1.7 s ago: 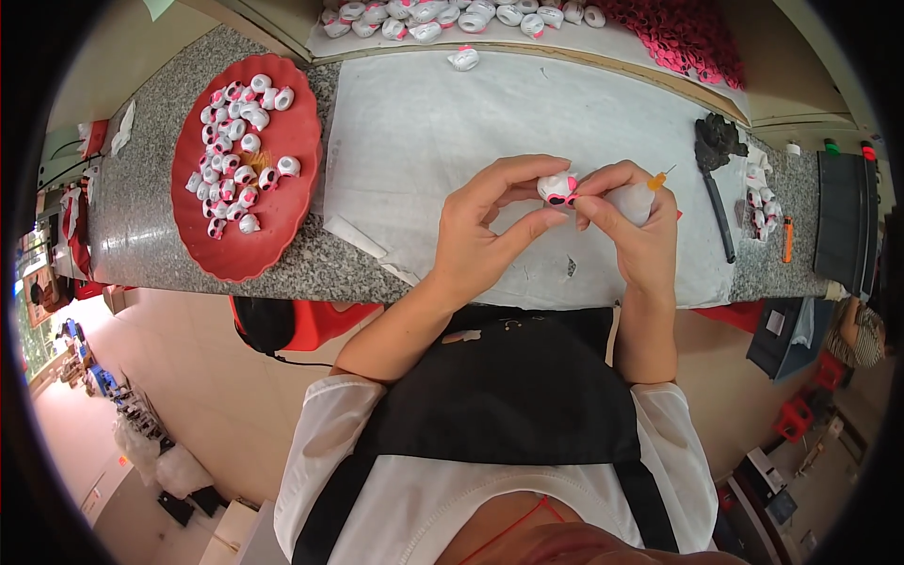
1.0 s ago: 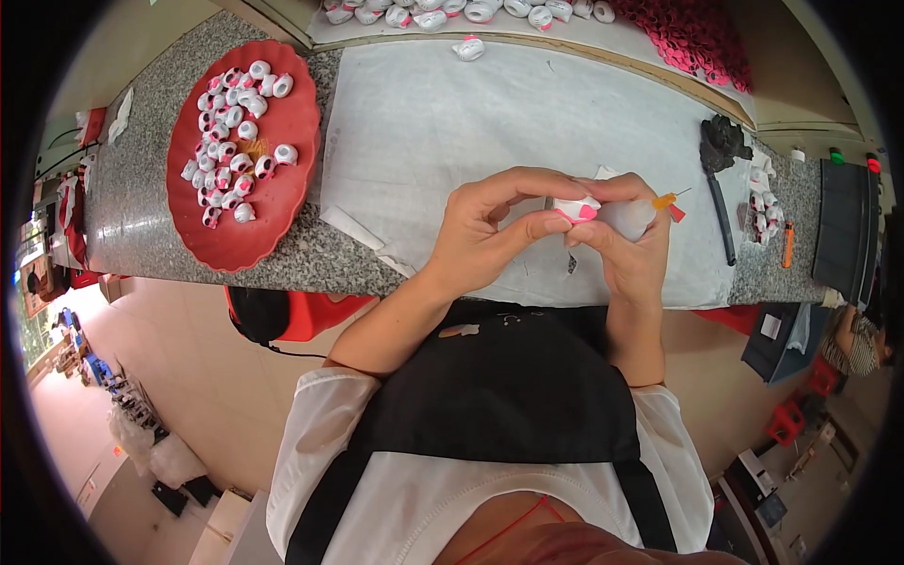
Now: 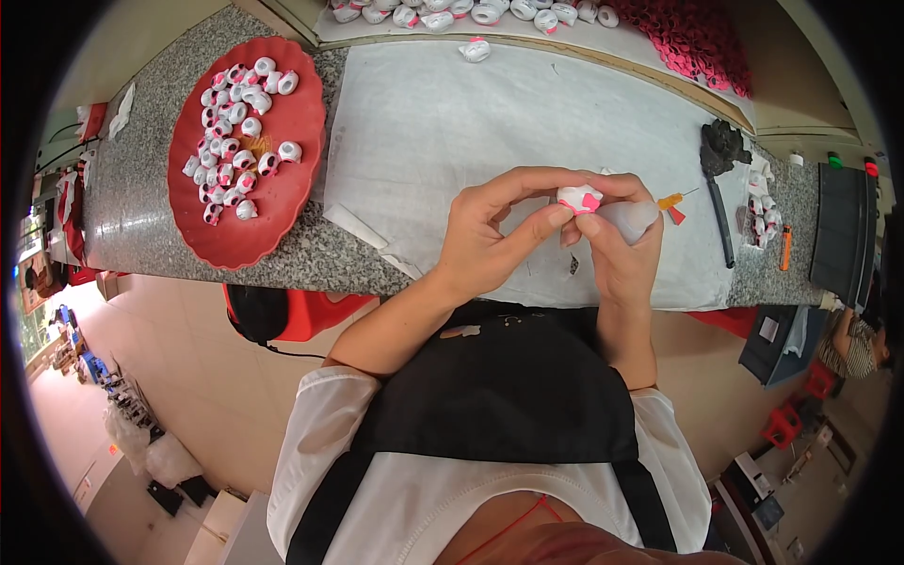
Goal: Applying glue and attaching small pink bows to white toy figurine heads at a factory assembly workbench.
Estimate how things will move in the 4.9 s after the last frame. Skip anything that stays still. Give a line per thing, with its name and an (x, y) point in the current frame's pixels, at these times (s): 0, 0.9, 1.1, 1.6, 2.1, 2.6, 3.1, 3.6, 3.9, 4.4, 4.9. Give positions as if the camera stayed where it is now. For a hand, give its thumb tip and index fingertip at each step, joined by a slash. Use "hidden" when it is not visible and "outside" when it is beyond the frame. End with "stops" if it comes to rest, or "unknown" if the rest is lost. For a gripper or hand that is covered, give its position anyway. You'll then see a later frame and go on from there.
glue bottle with orange needle tip: (633, 218) (631, 209) (672, 225) (619, 222) (681, 227) (640, 215) (667, 206) (676, 217) (720, 221) (664, 270) (655, 269)
white toy cat head: (579, 198) (570, 188) (560, 171) (550, 169) (575, 183) (589, 201) (291, 99) hidden hidden hidden hidden
white toy cat head: (475, 49) (475, 49) (475, 49) (475, 49) (475, 49) (475, 49) (475, 49) (500, 74) (572, 166) (553, 176) (557, 177)
small white tissue: hidden hidden (615, 196) (574, 171) (647, 182) (626, 181) stops
tiny pink sunglasses: hidden (572, 203) (565, 183) (573, 189) (582, 196) hidden hidden hidden hidden hidden hidden
left hand: (564, 213)/(576, 180) (558, 197)/(569, 168) (544, 180)/(555, 150) (549, 182)/(553, 152) (565, 197)/(569, 166) (576, 213)/(587, 187) (332, 107)/(320, 69) (503, 91)/(510, 65) (568, 187)/(573, 149) (554, 201)/(552, 149) (558, 203)/(557, 152)
right hand: (579, 215)/(586, 178) (589, 210)/(586, 171) (632, 210)/(638, 191) (581, 194)/(591, 180) (639, 207)/(651, 179) (590, 214)/(597, 184) (626, 199)/(655, 144) (672, 225)/(676, 191) (716, 235)/(726, 206) (633, 288)/(689, 252) (610, 287)/(679, 255)

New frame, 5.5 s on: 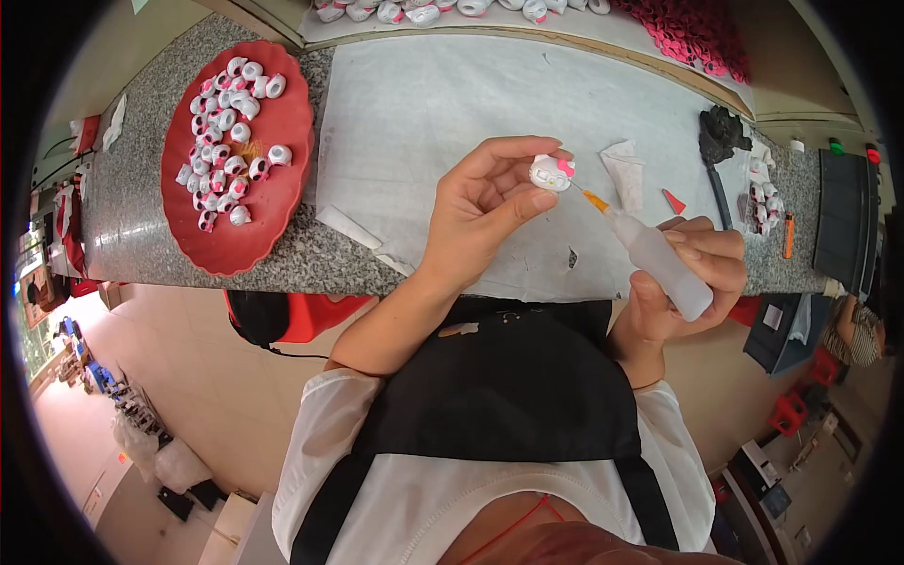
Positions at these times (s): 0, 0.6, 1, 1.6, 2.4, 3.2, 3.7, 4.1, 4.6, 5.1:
glue bottle with orange needle tip: (661, 264) (654, 268) (663, 265) (656, 265) (659, 260) (679, 39) (695, 181) (659, 207) (640, 204) (623, 221)
white toy cat head: (551, 172) (556, 175) (554, 173) (556, 177) (558, 174) (536, 151) (540, 160) (546, 164) (559, 178) (561, 186)
tiny pink sunglasses: hidden hidden hidden hidden hidden hidden (648, 155) (599, 198) (565, 194) (567, 199)
left hand: (551, 197)/(551, 143) (557, 203)/(557, 150) (554, 200)/(553, 147) (561, 201)/(561, 154) (558, 199)/(565, 153) (536, 175)/(530, 123) (542, 188)/(535, 133) (548, 189)/(541, 140) (550, 192)/(563, 157) (556, 206)/(563, 165)
right hand: (615, 279)/(686, 250) (609, 282)/(679, 253) (617, 278)/(686, 252) (609, 279)/(683, 250) (611, 267)/(681, 244) (665, 40)/(682, 34) (646, 166)/(647, 141) (608, 205)/(619, 191) (583, 204)/(595, 192) (578, 214)/(598, 180)

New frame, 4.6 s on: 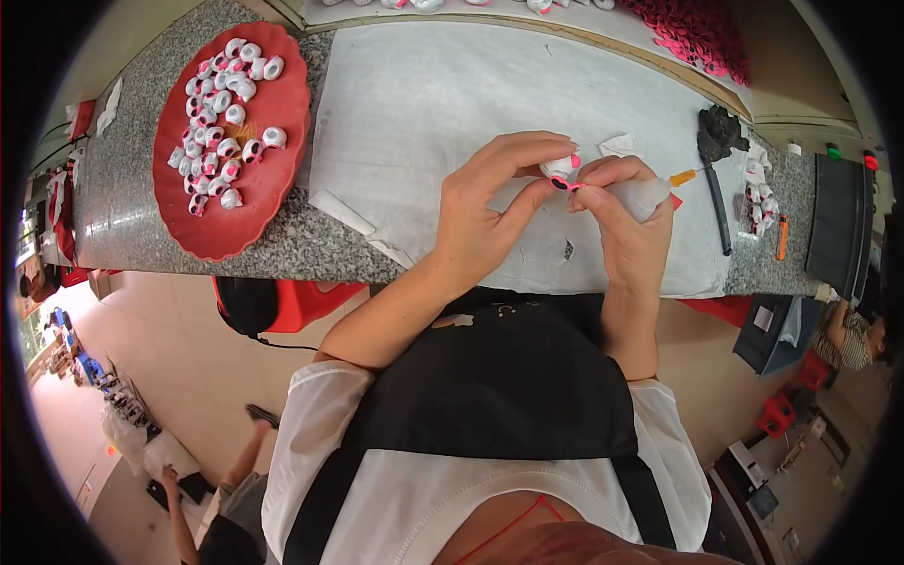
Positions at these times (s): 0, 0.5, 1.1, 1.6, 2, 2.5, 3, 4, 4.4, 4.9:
glue bottle with orange needle tip: (640, 196) (623, 212) (629, 203) (628, 202) (625, 189) (644, 199) (663, 194) (700, 229) (650, 257) (649, 263)
white toy cat head: (559, 167) (561, 174) (576, 190) (575, 186) (573, 179) (591, 184) hidden hidden hidden hidden
left hand: (550, 181)/(565, 145) (556, 194)/(564, 153) (564, 210)/(580, 174) (559, 205)/(572, 165) (565, 198)/(577, 162) (576, 203)/(588, 167) (491, 12)/outside (542, 170)/(536, 116) (541, 180)/(535, 125) (543, 182)/(536, 129)
right hand: (582, 193)/(595, 182) (578, 204)/(599, 171) (577, 210)/(586, 175) (578, 204)/(583, 171) (581, 197)/(582, 165) (590, 204)/(595, 168) (651, 213)/(664, 162) (698, 243)/(723, 208) (601, 286)/(684, 250) (612, 285)/(679, 255)

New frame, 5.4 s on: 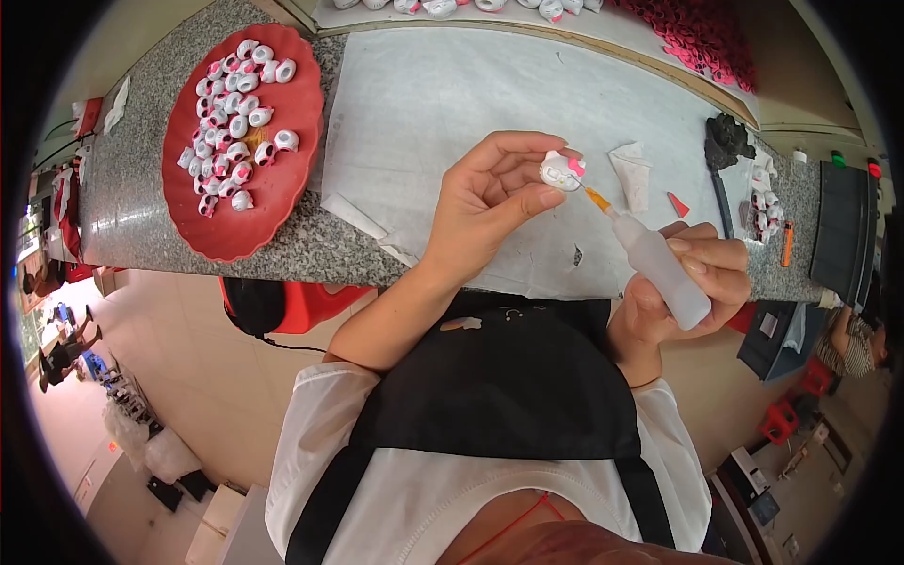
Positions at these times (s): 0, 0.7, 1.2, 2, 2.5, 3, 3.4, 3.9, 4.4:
glue bottle with orange needle tip: (661, 270) (651, 269) (688, 246) outside (639, 19) (702, 68) (655, 202) (641, 198) (627, 210)
white toy cat head: (562, 171) (565, 179) (553, 160) (537, 145) (538, 152) (540, 150) (558, 167) (566, 178) (574, 197)
tiny pink sunglasses: hidden hidden hidden hidden hidden (660, 56) (585, 196) (569, 188) (577, 210)
left hand: (558, 197)/(555, 143) (567, 204)/(569, 158) (553, 186)/(550, 136) (537, 169)/(528, 123) (540, 177)/(531, 128) (543, 176)/(533, 128) (552, 188)/(555, 147) (562, 196)/(567, 159) (560, 212)/(572, 178)
right hand: (612, 290)/(694, 266) (600, 291)/(682, 260) (659, 250)/(710, 229) outside (627, 29)/(637, 17) (667, 67)/(663, 57) (599, 202)/(611, 190) (586, 193)/(599, 186) (572, 219)/(578, 173)

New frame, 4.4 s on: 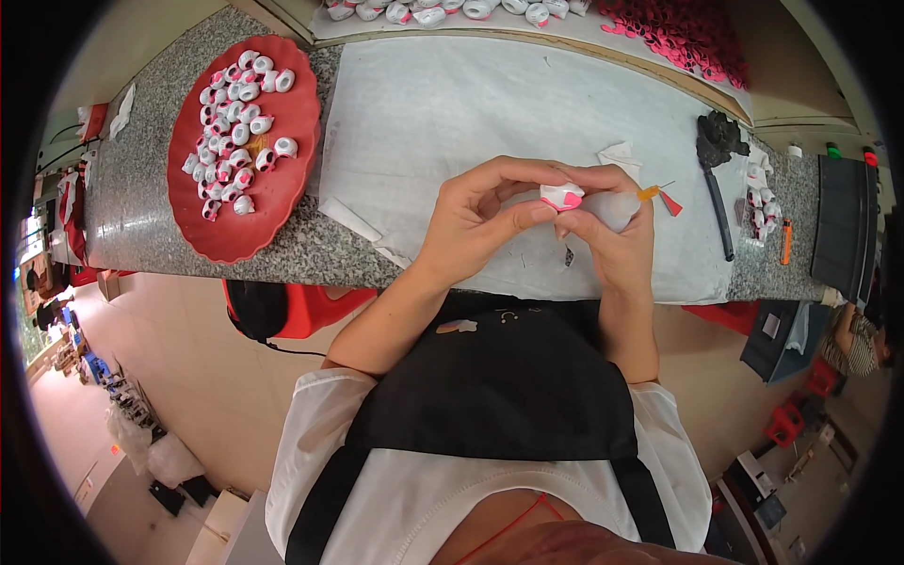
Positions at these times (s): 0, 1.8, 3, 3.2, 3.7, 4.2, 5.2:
glue bottle with orange needle tip: (614, 208) (669, 198) (664, 225) (613, 213) (671, 198) (675, 208) (642, 263)
white toy cat head: hidden hidden hidden hidden hidden (554, 4) (532, 163)
small white tissue: (617, 155) (615, 160) (634, 164) stops
left hand: (547, 211)/(558, 177) (559, 215)/(564, 184) (547, 205)/(551, 174) (551, 209)/(556, 180) (325, 66)/(292, 39) (542, 25)/(541, 6) (525, 189)/(524, 137)
right hand: (559, 218)/(565, 174) (619, 197)/(622, 172) (626, 203)/(640, 169) (564, 220)/(573, 180) (628, 190)/(658, 133) (667, 220)/(678, 183) (612, 289)/(676, 248)

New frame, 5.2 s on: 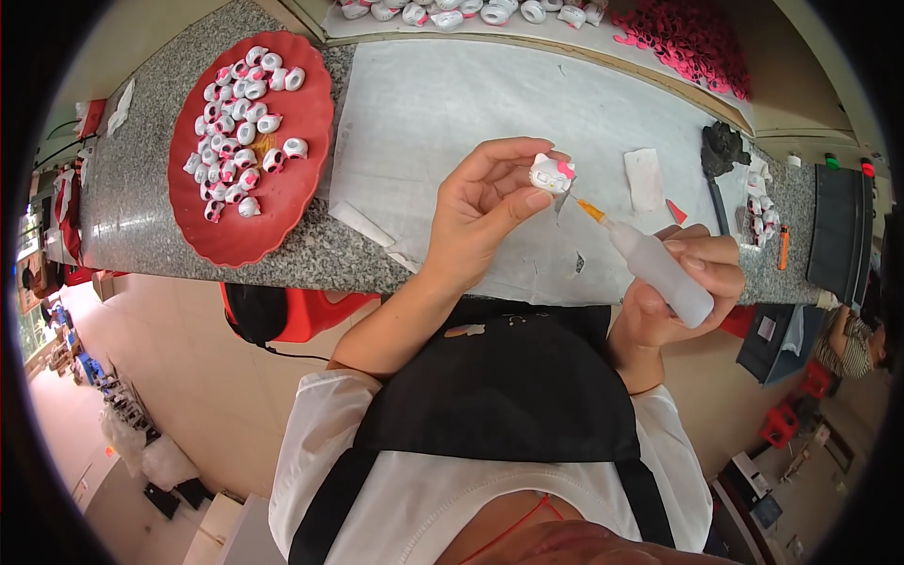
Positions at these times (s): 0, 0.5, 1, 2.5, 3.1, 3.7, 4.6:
glue bottle with orange needle tip: (661, 273) (653, 278) (661, 279) (704, 203) (646, 72) (656, 224) (637, 222)
white toy cat head: (552, 172) (557, 176) (561, 181) (529, 161) (533, 158) (563, 188) (572, 199)
tiny pink sunglasses: hidden hidden hidden hidden hidden (592, 214) (573, 209)
left hand: (546, 198)/(544, 146) (551, 202)/(547, 149) (555, 205)/(553, 153) (531, 186)/(523, 138) (534, 180)/(527, 135) (559, 205)/(566, 167) (565, 218)/(574, 178)
right hand: (633, 297)/(691, 259) (606, 303)/(680, 268) (611, 297)/(690, 273) (684, 202)/(714, 187) (637, 72)/(641, 57) (603, 221)/(617, 209) (586, 217)/(606, 200)

